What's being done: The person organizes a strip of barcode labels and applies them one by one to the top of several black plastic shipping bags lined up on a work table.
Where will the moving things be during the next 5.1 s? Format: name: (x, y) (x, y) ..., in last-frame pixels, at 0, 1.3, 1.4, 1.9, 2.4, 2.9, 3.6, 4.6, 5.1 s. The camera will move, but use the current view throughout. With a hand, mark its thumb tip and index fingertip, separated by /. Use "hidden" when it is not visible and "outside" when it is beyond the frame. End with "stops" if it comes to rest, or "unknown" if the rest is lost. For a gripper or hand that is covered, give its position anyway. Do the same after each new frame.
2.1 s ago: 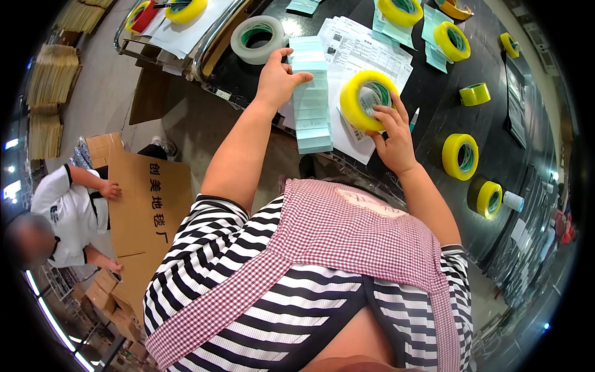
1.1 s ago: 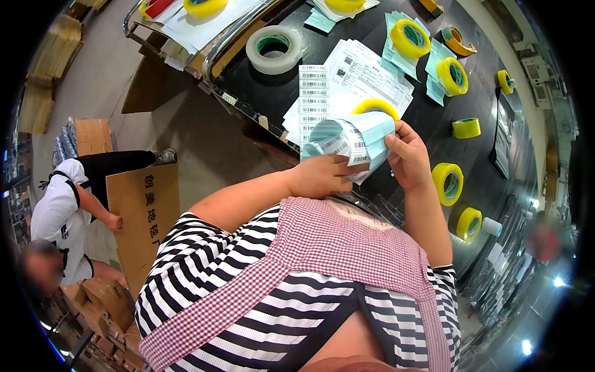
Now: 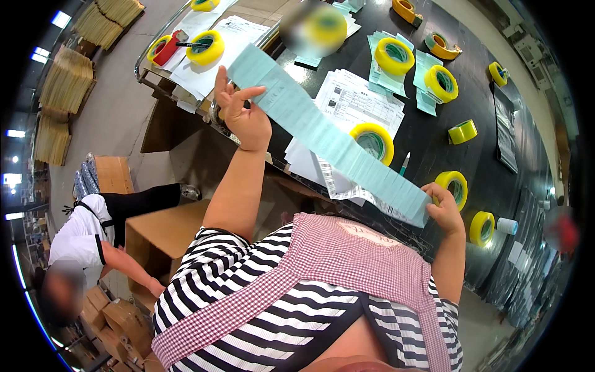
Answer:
barcode label strip with blue backing: (284, 98) (318, 89) (321, 92) (334, 90) (341, 109) (341, 115) (359, 145) (281, 195) (292, 175)
long folded barcode label strip: (358, 189) (338, 190) (335, 192) (334, 188) (353, 194) (360, 193) (357, 193) (308, 157) (323, 160)
left hand: (263, 91)/(265, 90) (277, 59)/(283, 55) (276, 55)/(282, 51) (298, 54)/(287, 50) (383, 152)/(392, 152) (388, 168)/(386, 161) (376, 141)/(369, 132) (290, 176)/(297, 164) (313, 148)/(308, 150)
right hand: (428, 208)/(425, 199) (401, 211)/(397, 196) (403, 213)/(400, 197) (401, 217)/(393, 192) (382, 168)/(383, 170) (394, 166)/(390, 171) (400, 163)/(393, 165) (350, 177)/(337, 162) (362, 161)/(368, 144)

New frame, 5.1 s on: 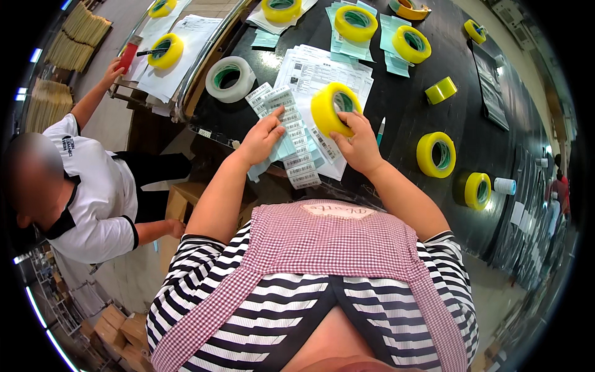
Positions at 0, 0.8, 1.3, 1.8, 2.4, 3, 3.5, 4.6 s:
barcode label strip with blue backing: (265, 160) (323, 144) (365, 122) (368, 123) (364, 126) (257, 83) (272, 84) (283, 87)
long folded barcode label strip: (293, 139) (276, 99) stops
yellow tape roll: (337, 110) (319, 133) stops
teal pen: (380, 132) (380, 132) hidden hidden hidden (367, 144) (357, 106) (385, 94)
left hand: (282, 129)/(278, 132) (325, 114)/(326, 113) (333, 127)/(341, 130) (327, 131)/(335, 137) (325, 131)/(335, 134) (250, 104)/(243, 108) (294, 114)/(284, 114) (298, 116)/(291, 114)
right hand: (333, 134)/(337, 116) (327, 152)/(323, 142) (385, 107)/(384, 102) (389, 103)/(387, 99) (383, 109)/(381, 102) (384, 137)/(380, 131) (346, 102)/(345, 90) (372, 88)/(375, 83)

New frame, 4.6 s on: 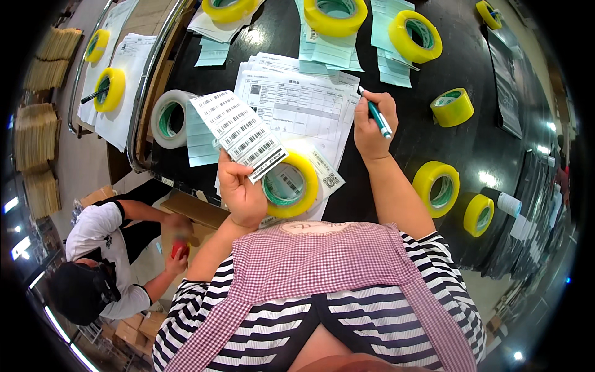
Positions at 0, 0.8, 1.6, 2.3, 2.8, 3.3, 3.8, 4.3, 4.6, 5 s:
barcode label strip with blue backing: (234, 130) (427, 229) (468, 321) (493, 288) (494, 260) (493, 259) (494, 257) (506, 257) (513, 259) (515, 253)
teal pen: (377, 115) (382, 164) stops
small barcode sticker: hidden hidden hidden (497, 291) (532, 212) (523, 196) (524, 199) (528, 211) stops
left hand: (259, 166)/(248, 168) (390, 251)/(401, 263) (468, 319)/(470, 318) (497, 287)/(498, 282) (506, 245)/(504, 243) (505, 246)/(503, 242) (504, 246)/(503, 244) (517, 242)/(515, 242) (524, 246)/(522, 243) (521, 247)/(517, 245)
right hand: (359, 105)/(362, 100) (425, 258)/(426, 248) (465, 327)/(470, 326) (497, 290)/(496, 290) (530, 215)/(529, 207) (521, 197)/(521, 192) (520, 202)/(525, 193) (527, 225)/(526, 222) (521, 252)/(524, 245) (525, 245)/(524, 243)

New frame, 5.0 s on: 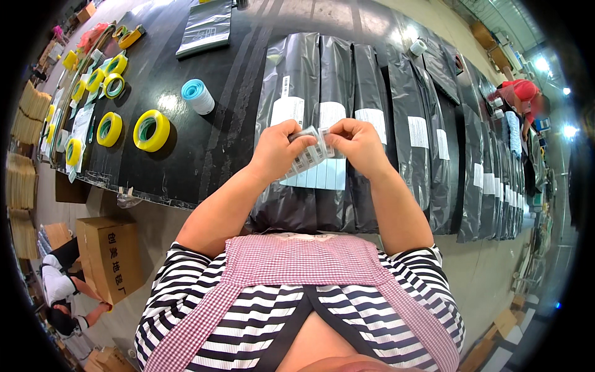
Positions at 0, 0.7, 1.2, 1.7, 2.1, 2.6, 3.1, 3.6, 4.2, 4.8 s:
barcode label strip with blue backing: (310, 160) (334, 188) (336, 185) (336, 163) (348, 160) (367, 149) (367, 147) (370, 151) (391, 159) (395, 165)
small barcode sticker: (328, 142) (331, 90) stops
small barcode sticker: hidden hidden hidden hidden (358, 152) (365, 97) (359, 98) (367, 98) stops
small barcode sticker: hidden hidden hidden hidden hidden hidden hidden hidden (406, 160) (410, 104)
left hand: (312, 140)/(300, 143) (337, 191)/(329, 186) (336, 192)/(327, 187) (336, 162)/(324, 158) (352, 152)/(348, 149) (370, 192)/(365, 185) (368, 192)/(361, 188) (374, 153)/(366, 152) (398, 154)/(391, 146) (413, 192)/(407, 188)
right hand: (329, 134)/(328, 134) (331, 91)/(331, 88) (324, 100)/(334, 83) (344, 109)/(343, 106) (358, 163)/(360, 152) (366, 100)/(365, 96) (361, 104)/(364, 90) (387, 112)/(386, 110) (406, 161)/(407, 158) (408, 108)/(408, 103)

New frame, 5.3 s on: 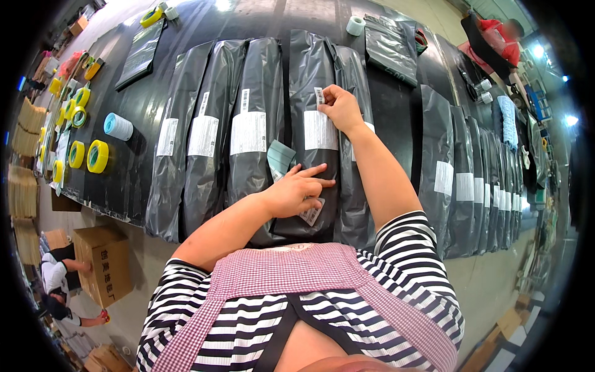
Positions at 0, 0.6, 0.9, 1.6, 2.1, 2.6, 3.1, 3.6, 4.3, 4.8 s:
barcode label strip with blue backing: (286, 169) (308, 176) (326, 175) (315, 190) (314, 186) (314, 187) (375, 206) (409, 213) (412, 223) (413, 223)
small barcode sticker: hidden hidden (349, 165) (369, 110) (363, 111) stops
small barcode sticker: hidden hidden hidden hidden hidden hidden (408, 209) (468, 173) (452, 155) (453, 157)
left hand: (318, 207)/(306, 201) (319, 176)/(306, 173) (338, 169)/(323, 160) (355, 207)/(345, 203) (355, 208)/(345, 202) (353, 203)/(345, 198) (386, 200)/(384, 193) (429, 228)/(425, 218) (431, 241)/(426, 238) (431, 239)/(427, 235)
right hand: (319, 108)/(321, 96) (326, 119)/(328, 109) (339, 172)/(343, 161) (362, 114)/(362, 107) (353, 120)/(356, 107) (361, 96)/(374, 89) (388, 206)/(393, 200) (456, 170)/(455, 166) (438, 155)/(439, 148) (440, 135)/(451, 125)

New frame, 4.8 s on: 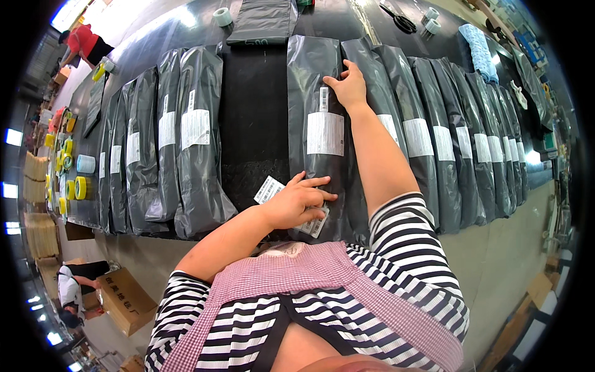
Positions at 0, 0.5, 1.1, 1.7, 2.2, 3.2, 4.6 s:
barcode label strip with blue backing: (279, 199) (316, 185) (356, 193) (356, 191) (357, 191) (400, 171) (391, 179)
small barcode sticker: hidden (333, 176) (394, 117) (371, 99) (372, 101) (366, 103) (366, 103)
small barcode sticker: hidden hidden hidden hidden hidden (413, 161) (400, 106)
left hand: (321, 216)/(310, 212) (325, 179)/(316, 174) (378, 192)/(367, 184) (399, 198)/(392, 195) (398, 200)/(391, 196) (406, 162)/(397, 157) (419, 194)/(412, 189)
right hand: (324, 81)/(344, 65) (329, 187)/(335, 179) (392, 125)/(392, 121) (371, 105)/(372, 101) (371, 111)/(377, 94) (415, 161)/(417, 160) (397, 88)/(407, 76)

